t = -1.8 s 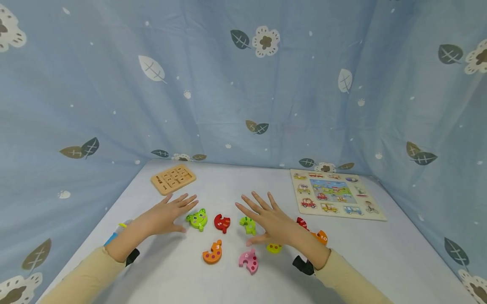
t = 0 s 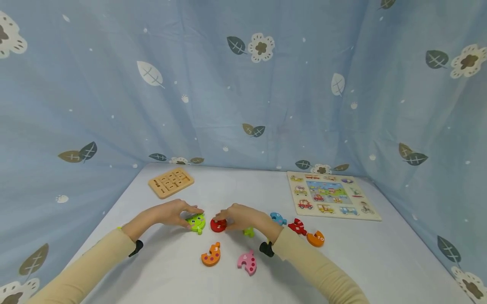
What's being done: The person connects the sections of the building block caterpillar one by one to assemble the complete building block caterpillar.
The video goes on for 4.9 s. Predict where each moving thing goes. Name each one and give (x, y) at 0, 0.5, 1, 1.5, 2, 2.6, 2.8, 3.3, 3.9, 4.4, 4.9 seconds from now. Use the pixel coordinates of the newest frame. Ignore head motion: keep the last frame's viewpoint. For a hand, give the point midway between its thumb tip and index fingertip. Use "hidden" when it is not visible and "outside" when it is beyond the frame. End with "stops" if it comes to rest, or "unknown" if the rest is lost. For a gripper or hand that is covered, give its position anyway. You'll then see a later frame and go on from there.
right hand: (216, 229) (222, 222) (215, 226) (215, 229) (211, 233) (207, 233) (207, 234) (207, 234) (206, 234) (216, 235) (217, 254)

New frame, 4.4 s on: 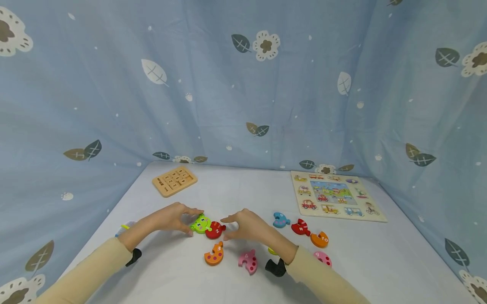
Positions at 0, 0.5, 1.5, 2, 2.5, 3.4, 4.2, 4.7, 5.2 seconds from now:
orange spotted caterpillar segment: (215, 255) (215, 255) (214, 254) (214, 254) (214, 254) (223, 246) (227, 232) stops
right hand: (219, 234) (220, 254) (209, 258) (208, 257) (208, 258) (217, 248) (222, 232) (219, 234) (219, 234)

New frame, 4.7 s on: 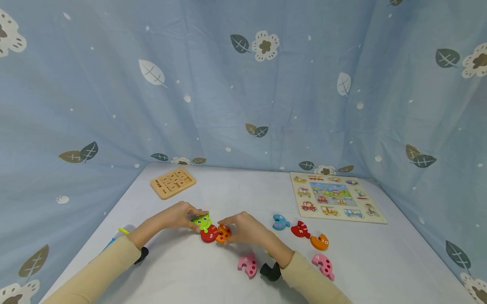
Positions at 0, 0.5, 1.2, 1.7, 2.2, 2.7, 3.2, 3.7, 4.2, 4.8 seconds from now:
right hand: (218, 237) (218, 237) (217, 238) (215, 240) (217, 239) (223, 236) (234, 244) (246, 254) (246, 268) (244, 270)

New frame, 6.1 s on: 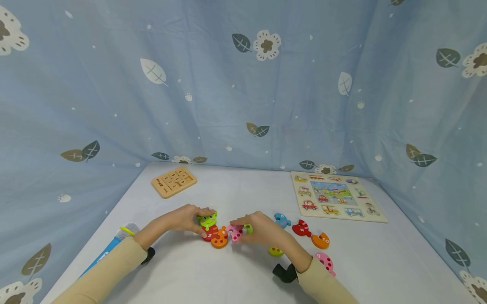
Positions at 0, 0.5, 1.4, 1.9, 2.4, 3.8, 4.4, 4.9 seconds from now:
right hand: (231, 236) (228, 232) (225, 229) (224, 231) (224, 232) (237, 235) (245, 232) (245, 233)

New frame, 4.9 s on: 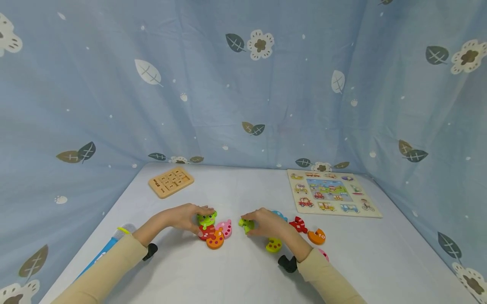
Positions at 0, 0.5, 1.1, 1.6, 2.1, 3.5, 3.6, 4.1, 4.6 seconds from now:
green striped caterpillar segment: (247, 225) (247, 224) (244, 222) (239, 220) (234, 220) stops
right hand: (242, 230) (241, 230) (239, 226) (233, 225) (229, 224) (228, 227) (228, 227) (232, 227) (243, 226)

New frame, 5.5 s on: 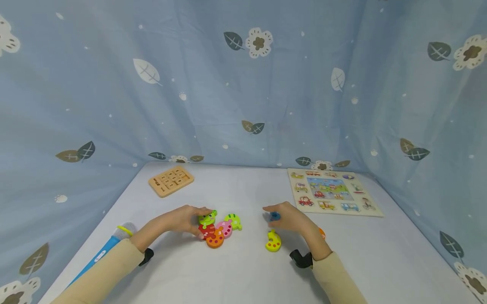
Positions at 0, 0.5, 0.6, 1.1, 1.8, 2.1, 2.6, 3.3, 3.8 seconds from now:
blue caterpillar segment: (275, 216) (277, 217) (277, 217) (275, 217) (259, 223) (255, 222) (247, 221) stops
right hand: (264, 220) (271, 220) (271, 220) (269, 219) (253, 224) (249, 225) (241, 224) stops

